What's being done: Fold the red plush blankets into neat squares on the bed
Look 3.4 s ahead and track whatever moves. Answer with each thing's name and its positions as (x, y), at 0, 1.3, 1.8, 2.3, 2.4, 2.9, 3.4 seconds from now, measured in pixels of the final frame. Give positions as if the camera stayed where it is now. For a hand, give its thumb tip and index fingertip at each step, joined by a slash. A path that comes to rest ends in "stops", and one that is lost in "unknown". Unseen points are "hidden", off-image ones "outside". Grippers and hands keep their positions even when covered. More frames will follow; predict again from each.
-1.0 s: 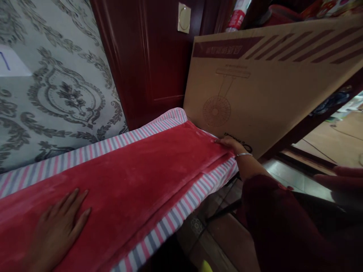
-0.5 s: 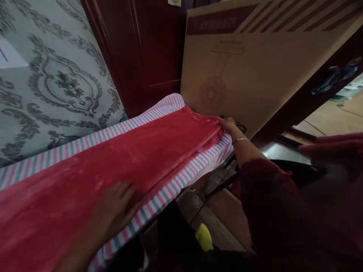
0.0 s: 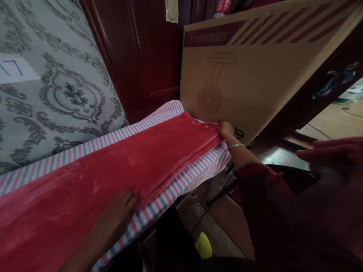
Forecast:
red plush blanket: (91, 187) (78, 198) (85, 193) (92, 188) (95, 184) (100, 182) (109, 173)
left hand: (127, 207)/(138, 196) (129, 208)/(138, 201) (128, 210)/(139, 202) (141, 201)/(142, 200) (144, 200)/(146, 199) (145, 196)/(147, 197) (153, 177)/(157, 164)

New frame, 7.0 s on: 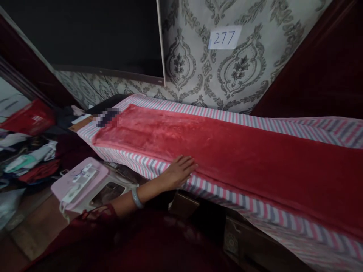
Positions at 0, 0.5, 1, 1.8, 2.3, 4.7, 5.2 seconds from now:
red plush blanket: (227, 150) (215, 149) (209, 145) (197, 145) (193, 143) (191, 143) (199, 144)
left hand: (189, 175)/(197, 166) (163, 159)/(174, 153) (163, 160)/(172, 156) (167, 143)/(167, 133) (144, 141)/(144, 132) (113, 129)/(109, 133) (110, 132)/(108, 132)

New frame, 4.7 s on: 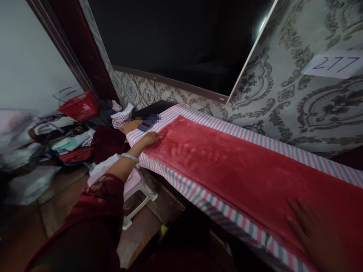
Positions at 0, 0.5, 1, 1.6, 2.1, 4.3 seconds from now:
red plush blanket: (258, 178) (268, 182) (269, 184) (280, 196) (277, 194) (290, 195)
left hand: (161, 136)/(156, 139) (158, 139)/(155, 138) (176, 116)/(170, 120) (180, 113)/(175, 112) (179, 116)/(174, 118) (156, 139)/(151, 137)

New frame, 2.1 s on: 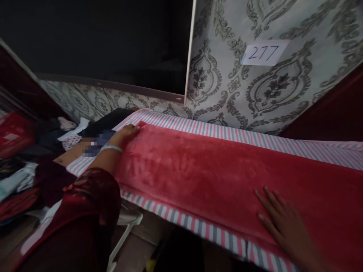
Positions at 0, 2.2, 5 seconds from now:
red plush blanket: (250, 185) (259, 194) (228, 162)
left hand: (139, 128)/(135, 130) (111, 167)/(105, 165) unknown
right hand: (259, 214)/(255, 191) (256, 233)/(245, 219) outside

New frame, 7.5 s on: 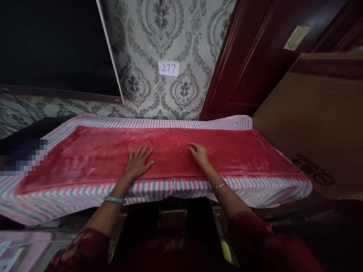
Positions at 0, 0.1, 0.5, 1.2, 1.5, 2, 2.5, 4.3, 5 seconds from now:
right hand: (191, 148)/(187, 144) (186, 146)/(183, 142) (186, 144)/(183, 146) (179, 143)/(175, 143) (170, 155)/(169, 146) (175, 172)/(169, 167) (166, 169)/(164, 158) (169, 170)/(166, 161) (182, 150)/(181, 142)

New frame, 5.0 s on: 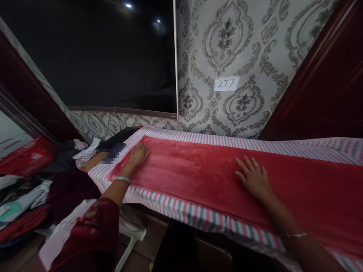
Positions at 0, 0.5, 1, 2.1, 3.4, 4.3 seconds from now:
left hand: (147, 152)/(146, 146) (158, 147)/(157, 142) (144, 140)/(141, 142) (151, 136)/(145, 134) unknown

